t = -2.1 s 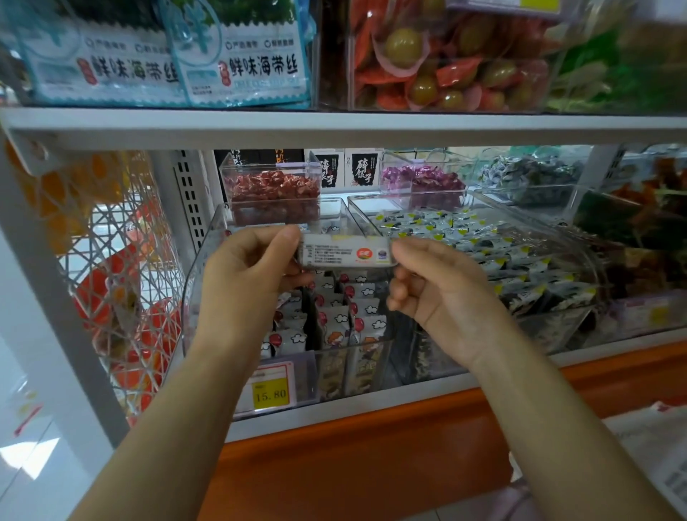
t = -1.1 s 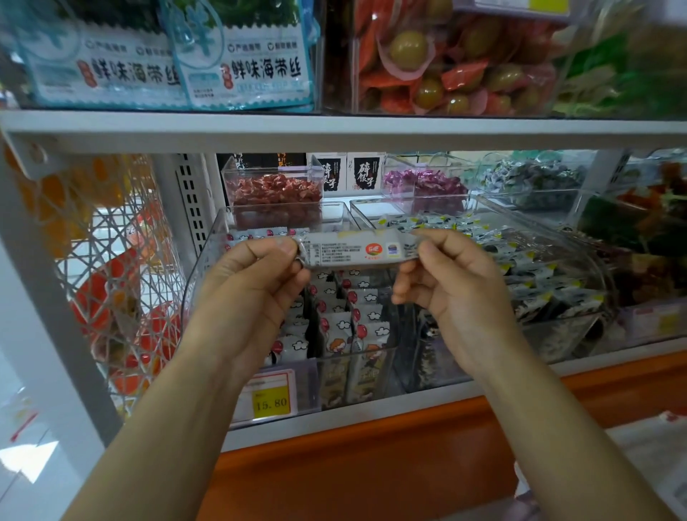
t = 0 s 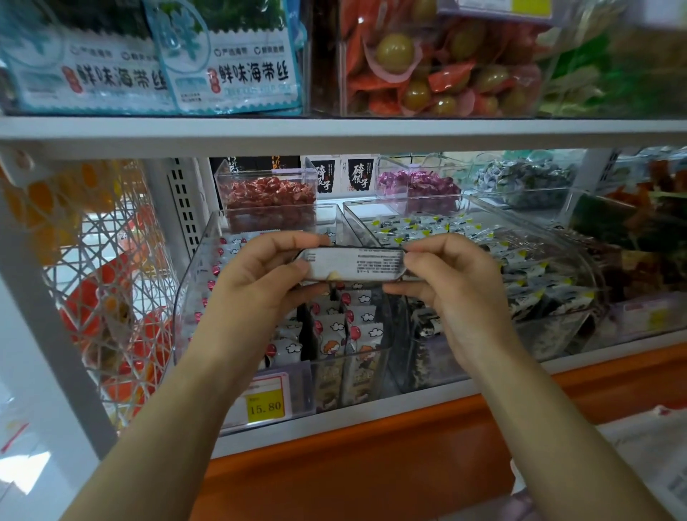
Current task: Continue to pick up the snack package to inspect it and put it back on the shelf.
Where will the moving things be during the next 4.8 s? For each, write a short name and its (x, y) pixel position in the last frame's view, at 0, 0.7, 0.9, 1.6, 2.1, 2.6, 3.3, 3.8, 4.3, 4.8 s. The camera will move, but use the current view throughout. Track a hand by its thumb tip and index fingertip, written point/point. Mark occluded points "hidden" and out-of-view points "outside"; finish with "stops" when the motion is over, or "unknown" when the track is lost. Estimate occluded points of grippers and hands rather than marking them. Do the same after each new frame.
small white snack bar packet: (352, 264) (367, 269) (357, 266) (353, 274) (348, 282) (358, 254) (329, 208) (323, 230) (319, 237) (320, 245)
left hand: (306, 264)/(328, 244) (313, 274)/(334, 261) (300, 262)/(322, 267) (304, 254)/(325, 239) (304, 259)/(328, 258) (301, 230)/(334, 246) (338, 271)/(326, 255) (338, 273)/(325, 261) (336, 275)/(326, 253) (333, 276)/(323, 270)
right hand: (401, 257)/(401, 263) (421, 243)/(408, 254) (413, 246)/(400, 240) (384, 260)/(382, 259) (381, 259)/(383, 269) (384, 252)/(382, 239) (335, 197)/(341, 186) (324, 228)/(327, 207) (328, 212)/(321, 217) (330, 217)/(327, 202)

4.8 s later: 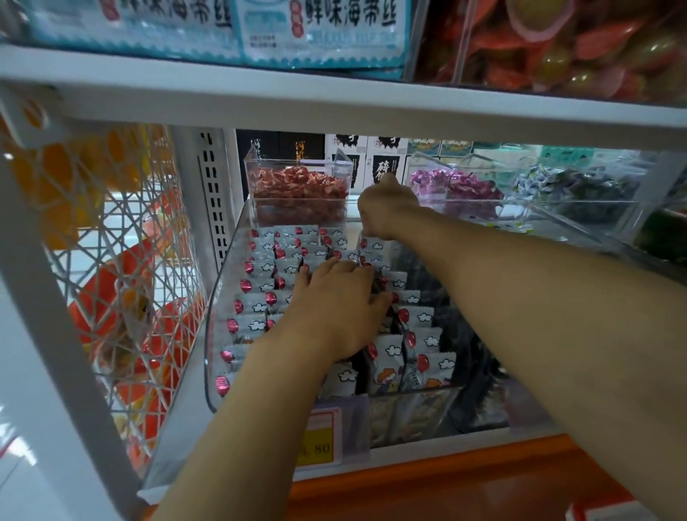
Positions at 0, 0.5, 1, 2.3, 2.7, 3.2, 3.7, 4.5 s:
small white snack bar packet: hidden (414, 236) (391, 258) (428, 247) (427, 261) (419, 264) (414, 265) (433, 289)
left hand: (387, 286)/(370, 277) (364, 241)/(343, 212) (348, 260)/(366, 254) (366, 261)/(385, 226) (382, 270)/(392, 222) (351, 247)/(383, 246) (336, 236)/(369, 231) (407, 269)/(406, 264)
right hand: (374, 215)/(371, 199) (463, 200)/(461, 208) (454, 236)/(454, 240) (488, 238)/(478, 236) (480, 252)/(473, 236) (473, 253)/(469, 242) (468, 252)/(478, 266) (455, 253)/(459, 264)

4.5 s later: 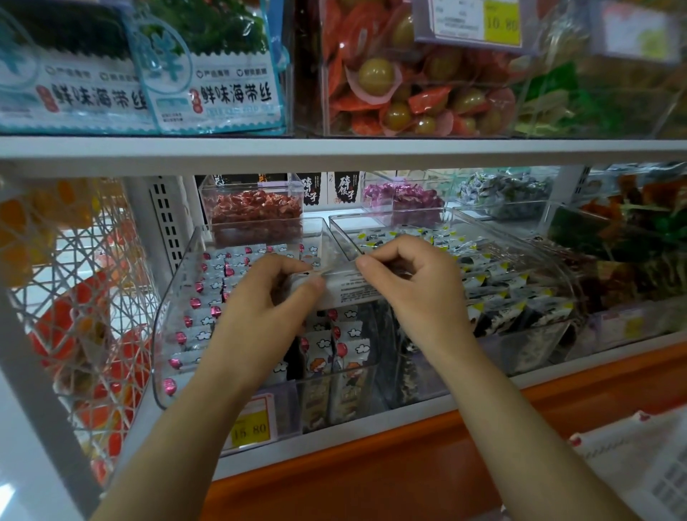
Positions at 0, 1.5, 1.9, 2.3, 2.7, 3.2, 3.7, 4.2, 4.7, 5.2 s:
small white snack bar packet: (341, 288) (318, 267) (357, 235) (371, 231) (365, 232) (311, 226) (311, 251) (310, 253) (309, 252) hidden
left hand: (318, 274)/(317, 270) (272, 250)/(294, 260) (293, 247)/(290, 237) (319, 251)/(309, 263) (317, 249)/(309, 274) (319, 264)/(320, 270) (322, 276)/(315, 260) (318, 278)/(304, 260) (312, 275)/(302, 258) (313, 315)/(302, 286)
right hand: (357, 258)/(361, 266) (329, 285)/(332, 243) (376, 225)/(378, 223) (387, 221)/(389, 226) (380, 224)/(384, 224) (320, 215)/(317, 209) (313, 239)/(302, 238) (317, 234)/(302, 240) (318, 223)/(304, 223) (317, 298)/(331, 299)

